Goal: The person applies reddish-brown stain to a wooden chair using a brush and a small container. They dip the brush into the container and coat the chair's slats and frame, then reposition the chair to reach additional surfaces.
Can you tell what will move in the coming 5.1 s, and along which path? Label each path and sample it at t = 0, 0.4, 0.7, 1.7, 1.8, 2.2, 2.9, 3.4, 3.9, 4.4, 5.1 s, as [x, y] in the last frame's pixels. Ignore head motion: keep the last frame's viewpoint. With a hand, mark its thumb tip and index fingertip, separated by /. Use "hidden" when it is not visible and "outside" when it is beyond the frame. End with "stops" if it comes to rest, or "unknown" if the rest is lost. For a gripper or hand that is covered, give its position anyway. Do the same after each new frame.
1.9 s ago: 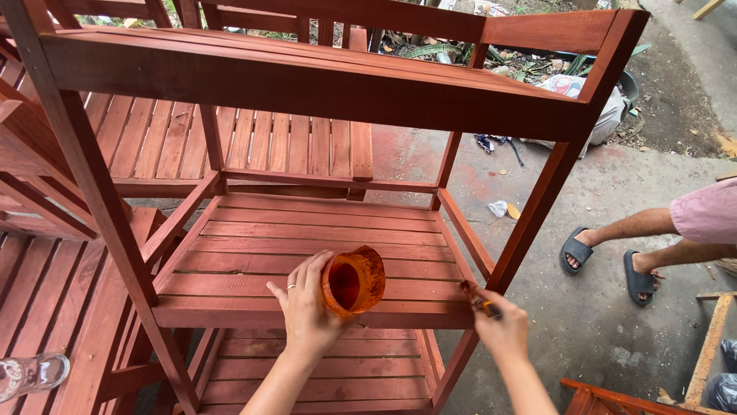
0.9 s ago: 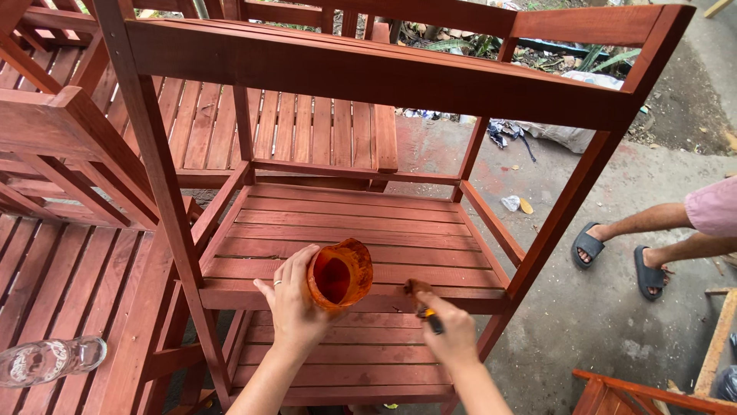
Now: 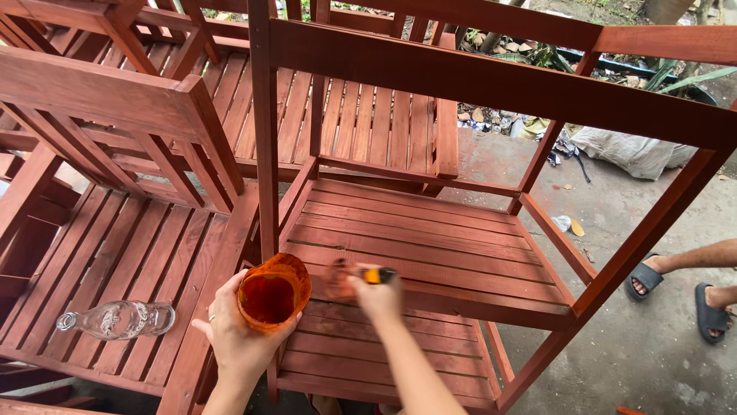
orange plastic stain cup: [273, 294] [295, 287] [296, 292] [244, 298] [244, 300] [232, 311] [258, 299] [234, 314] [331, 304] [426, 325] [491, 334]
yellow-and-black handled brush with rag-wrapped head: [359, 277] [501, 288] [404, 265] [378, 258] [401, 266] [319, 247] [428, 272] [324, 248] [461, 279] [565, 298] [636, 378]
left hand: [296, 317]/[244, 273] [316, 312]/[269, 264] [318, 315]/[270, 269] [270, 316]/[212, 281] [269, 318]/[212, 284] [259, 327]/[200, 294] [283, 318]/[228, 281] [261, 332]/[199, 299] [354, 328]/[305, 286] [443, 351]/[403, 301] [499, 361]/[476, 305]
right hand: [351, 276]/[356, 267] [487, 283]/[497, 291] [395, 265]/[401, 260] [369, 262]/[375, 253] [390, 266]/[398, 257] [312, 248]/[318, 245] [424, 275]/[429, 267] [315, 241]/[323, 243] [458, 276]/[473, 281] [561, 296]/[573, 296] [618, 382]/[615, 350]

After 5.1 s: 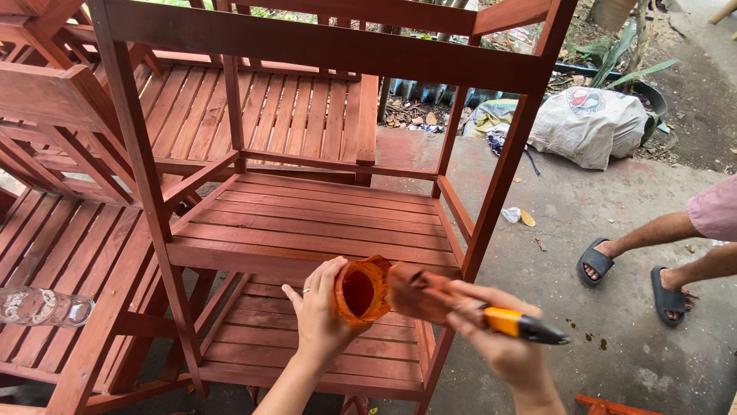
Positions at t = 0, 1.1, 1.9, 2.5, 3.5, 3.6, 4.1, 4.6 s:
orange plastic stain cup: [363, 289] [332, 296] [308, 316] [252, 315] [320, 318] [325, 319] [322, 317] [319, 312]
yellow-and-black handled brush with rag-wrapped head: [470, 310] [431, 299] [467, 322] [320, 309] [413, 322] [446, 323] [439, 329] [439, 332]
left hand: [375, 317]/[344, 262] [347, 319]/[310, 267] [327, 339]/[288, 290] [269, 339]/[234, 289] [335, 344]/[300, 290] [340, 342]/[307, 287] [336, 342]/[302, 287] [335, 337]/[301, 284]
right hand: [454, 315]/[455, 287] [417, 303]/[422, 280] [462, 321]/[475, 308] [323, 308]/[321, 293] [416, 324]/[408, 312] [450, 324]/[447, 307] [439, 324]/[435, 308] [435, 329]/[437, 312]

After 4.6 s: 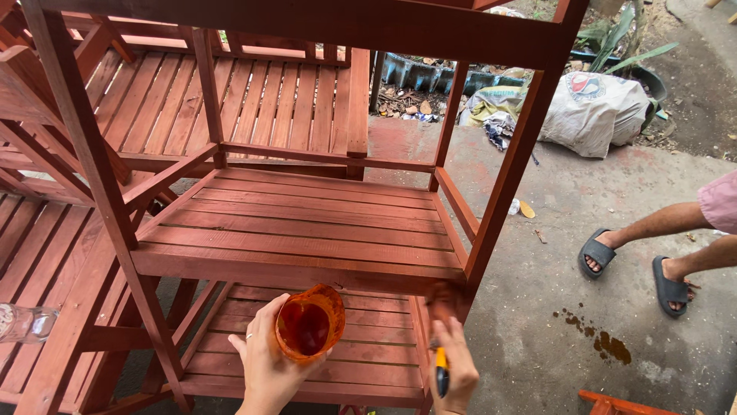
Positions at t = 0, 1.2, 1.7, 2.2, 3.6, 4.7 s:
orange plastic stain cup: [309, 324] [244, 336] [290, 326] [314, 330] [263, 324] [202, 322]
yellow-and-black handled brush with rag-wrapped head: [441, 339] [379, 312] [408, 327] [356, 344] [341, 281] [264, 310]
left hand: [327, 351]/[287, 294] [269, 358]/[211, 315] [307, 348]/[257, 293] [329, 339]/[287, 299] [288, 347]/[224, 301] [229, 348]/[160, 299]
right hand: [437, 336]/[439, 318] [376, 314]/[381, 296] [403, 346]/[398, 307] [341, 351]/[320, 328] [335, 287]/[336, 266] [259, 320]/[254, 295]

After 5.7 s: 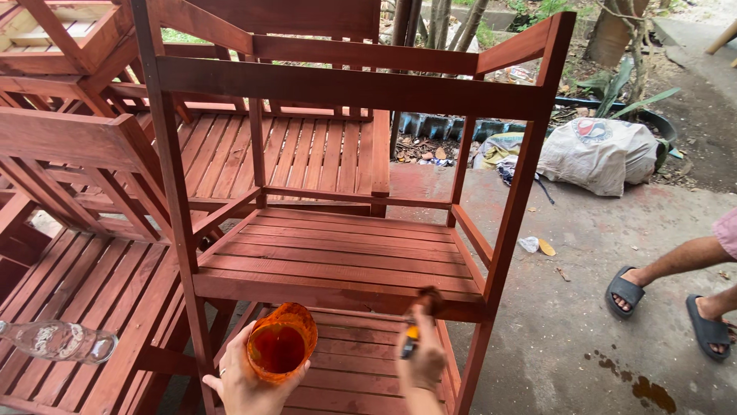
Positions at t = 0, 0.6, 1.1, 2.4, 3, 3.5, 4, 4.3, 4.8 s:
orange plastic stain cup: [281, 344] [288, 332] [244, 346] [180, 323] [203, 322] [186, 313] [177, 344] [174, 342] [162, 343]
yellow-and-black handled brush with rag-wrapped head: [417, 322] [419, 321] [434, 323] [364, 320] [218, 333] [285, 307] [296, 310] [388, 331] [238, 327]
left hand: [307, 366]/[250, 326] [312, 354]/[256, 312] [271, 369]/[212, 328] [194, 349]/[156, 287] [214, 340]/[181, 288] [203, 336]/[160, 278] [190, 367]/[154, 311] [189, 369]/[151, 311] [182, 367]/[136, 313]
right hand: [406, 323]/[417, 306] [412, 327]/[417, 307] [423, 320]/[439, 308] [358, 316]/[367, 301] [208, 344]/[197, 319] [273, 312]/[284, 289] [290, 312]/[300, 296] [384, 326]/[399, 317] [244, 326]/[229, 313]

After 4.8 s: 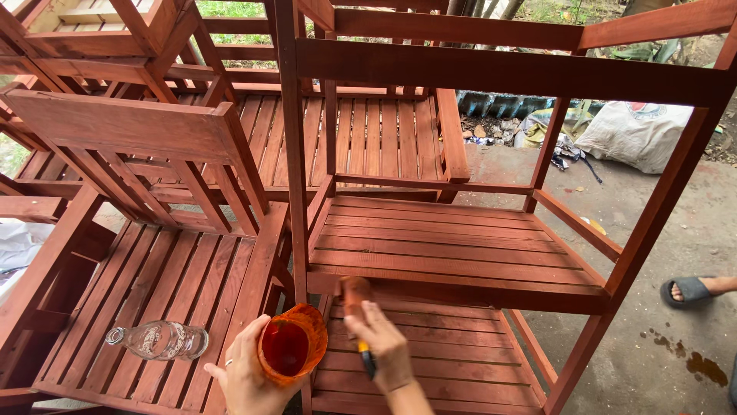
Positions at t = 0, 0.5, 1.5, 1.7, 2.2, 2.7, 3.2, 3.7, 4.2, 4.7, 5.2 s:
orange plastic stain cup: [291, 345] [298, 346] [311, 335] [302, 333] [267, 332] [265, 338] [282, 336] [297, 342] [280, 337] [274, 355] [271, 359]
yellow-and-black handled brush with rag-wrapped head: [359, 325] [467, 318] [393, 326] [482, 324] [345, 317] [400, 307] [356, 333] [327, 343] [397, 298] [392, 298] [342, 295]
left hand: [312, 367]/[263, 315] [319, 369]/[272, 318] [326, 361]/[286, 306] [322, 357]/[281, 307] [289, 353]/[238, 312] [286, 358]/[232, 318] [305, 353]/[258, 301] [309, 363]/[274, 308] [298, 358]/[251, 312] [294, 371]/[243, 329] [293, 375]/[240, 335]
right hand: [363, 324]/[350, 312] [463, 318]/[460, 302] [387, 325]/[388, 310] [471, 315]/[484, 305] [336, 317]/[339, 300] [394, 309]/[398, 294] [354, 348]/[344, 319] [320, 356]/[302, 332] [393, 309]/[395, 286] [388, 305]/[389, 287] [338, 296]/[345, 281]

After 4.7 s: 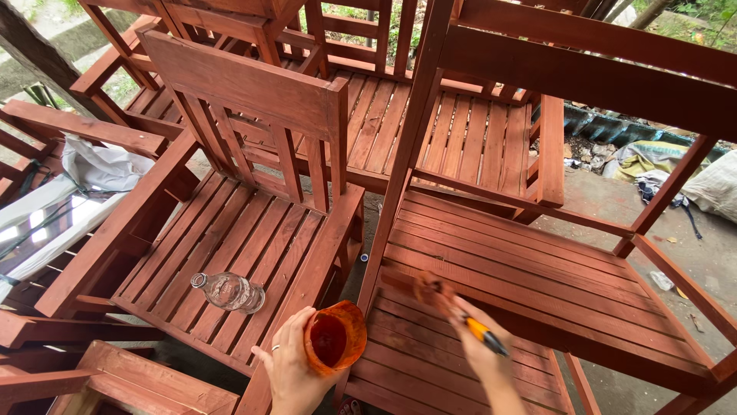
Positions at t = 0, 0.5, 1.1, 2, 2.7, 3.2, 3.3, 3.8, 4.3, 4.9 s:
orange plastic stain cup: [334, 338] [330, 341] [320, 335] [330, 337] [329, 336] [361, 331] [361, 332] [333, 334] [400, 330] [509, 370]
yellow-and-black handled brush with rag-wrapped head: [458, 312] [407, 296] [389, 310] [413, 322] [377, 313] [506, 364] [529, 376] [374, 293] [533, 355] outside
left hand: [349, 359]/[310, 305] [348, 362]/[305, 309] [339, 360]/[294, 304] [348, 361]/[304, 303] [347, 362]/[303, 303] [375, 359]/[339, 299] [375, 360]/[340, 299] [351, 362]/[309, 303] [420, 359]/[379, 301] [530, 405]/[487, 337]
right hand: [452, 319]/[457, 301] [404, 296]/[413, 282] [387, 309]/[399, 297] [402, 314]/[410, 301] [387, 321]/[371, 302] [510, 374]/[494, 345] [532, 387]/[523, 356] [381, 302]/[367, 280] [532, 368]/[532, 339] outside

